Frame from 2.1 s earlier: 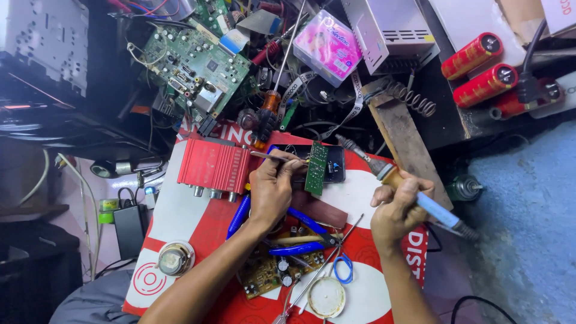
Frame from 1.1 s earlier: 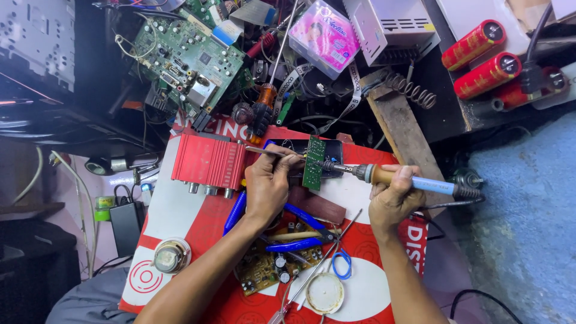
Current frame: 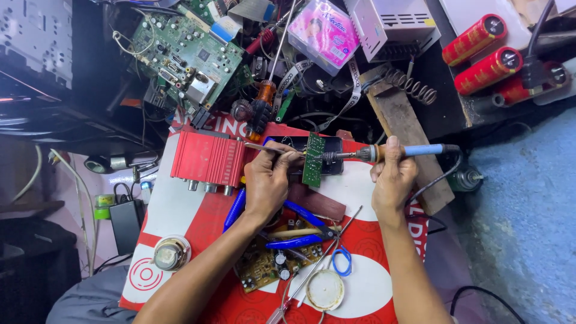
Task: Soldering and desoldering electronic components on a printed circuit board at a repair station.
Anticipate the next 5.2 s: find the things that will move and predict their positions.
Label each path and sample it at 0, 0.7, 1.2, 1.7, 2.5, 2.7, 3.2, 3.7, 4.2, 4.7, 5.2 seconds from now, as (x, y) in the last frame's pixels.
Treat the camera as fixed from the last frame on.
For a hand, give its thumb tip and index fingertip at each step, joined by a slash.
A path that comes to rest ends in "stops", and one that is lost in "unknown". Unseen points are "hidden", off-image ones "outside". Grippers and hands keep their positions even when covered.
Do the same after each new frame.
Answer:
soldering iron with blue and tan handle: (387, 153) (385, 154) (386, 155) (386, 155) (384, 156) (385, 157) (384, 157) (384, 157) (383, 157) (389, 170) (393, 178)
right hand: (395, 139)/(378, 152) (394, 139)/(376, 155) (396, 141)/(376, 156) (393, 142)/(378, 158) (392, 145)/(376, 156) (392, 146)/(376, 158) (393, 146)/(376, 157) (394, 146)/(375, 157) (390, 145)/(375, 159) (387, 159)/(380, 164) (392, 174)/(388, 163)

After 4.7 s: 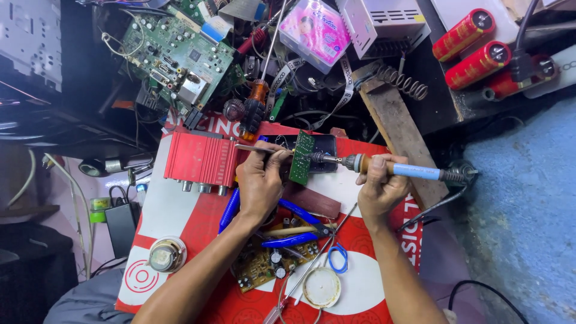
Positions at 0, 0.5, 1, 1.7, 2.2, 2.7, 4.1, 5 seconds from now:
soldering iron with blue and tan handle: (382, 167) (385, 175) (361, 178) (348, 159) (364, 163) (368, 167) (371, 164) (373, 168)
small green and tan circuit board: (301, 158) (302, 160) (306, 159) (312, 152) (313, 153) (309, 164) (314, 166) (323, 174)
metal tweezers: (260, 149) (267, 152) (265, 151) (269, 154) (263, 158) (253, 153) (261, 140) (272, 141)
left hand: (284, 148)/(288, 153) (287, 151)/(288, 156) (287, 149)/(287, 153) (287, 152)/(286, 154) (284, 154)/(286, 156) (276, 152)/(276, 156) (285, 147)/(283, 144) (294, 152)/(292, 149)
right hand: (380, 156)/(373, 162) (384, 171)/(381, 160) (341, 183)/(352, 166) (322, 166)/(335, 162) (335, 163)/(353, 161) (339, 171)/(361, 172) (347, 168)/(367, 161) (345, 188)/(377, 168)

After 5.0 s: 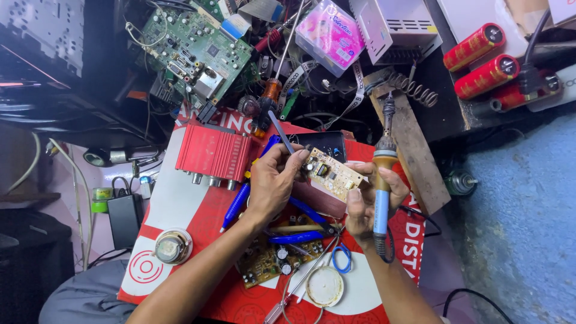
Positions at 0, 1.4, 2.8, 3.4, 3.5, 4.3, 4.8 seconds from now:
small green and tan circuit board: (333, 175) (341, 180) (346, 180) (342, 181) (342, 181) (345, 181) (341, 175)
metal tweezers: (285, 140) (300, 154) (321, 235) (323, 237) (323, 237) (328, 242) (307, 225)
left hand: (306, 151)/(304, 149) (308, 157)/(308, 163) (334, 220)/(341, 212) (333, 221)/(342, 215) (333, 220)/(341, 214) (338, 219)/(344, 216) (327, 213)/(333, 199)
right hand: (354, 189)/(386, 172) (340, 197)/(389, 173) (352, 198)/(384, 169) (351, 199)/(380, 167) (351, 200)/(380, 166) (352, 199)/(386, 169) (326, 197)/(381, 167)

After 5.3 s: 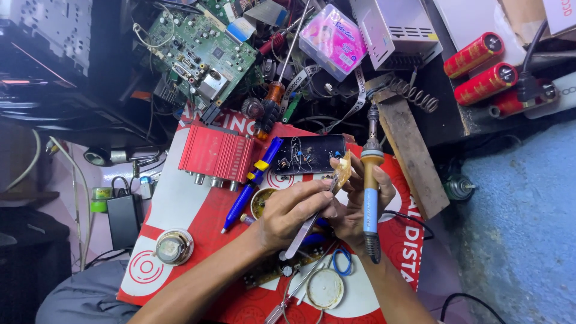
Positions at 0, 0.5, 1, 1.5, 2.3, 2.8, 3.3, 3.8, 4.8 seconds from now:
soldering iron with blue and tan handle: (372, 176) (372, 176) (368, 176) (366, 176) (364, 176) (349, 169) (346, 169) (397, 183) (392, 164)
small green and tan circuit board: (341, 174) (344, 171) (339, 171) (337, 172) (332, 170) (325, 166) (320, 167) stops
metal tweezers: (307, 226) (312, 224) (309, 222) (308, 218) (309, 208) (290, 166) (282, 155) (275, 150) (274, 145)
left hand: (325, 219)/(333, 195) (327, 210)/(335, 197) (328, 219)/(332, 193) (322, 216)/(330, 191) (326, 195)/(331, 186) (306, 163)/(311, 163) (302, 155)/(305, 158) (299, 150)/(301, 154) (299, 147)/(299, 149)
right hand: (324, 207)/(374, 171) (342, 195)/(372, 171) (344, 196)/(370, 167) (346, 192)/(368, 165) (326, 192)/(362, 163) (312, 188)/(347, 162) (312, 187)/(340, 163) (397, 178)/(392, 167) (407, 155)/(380, 157)

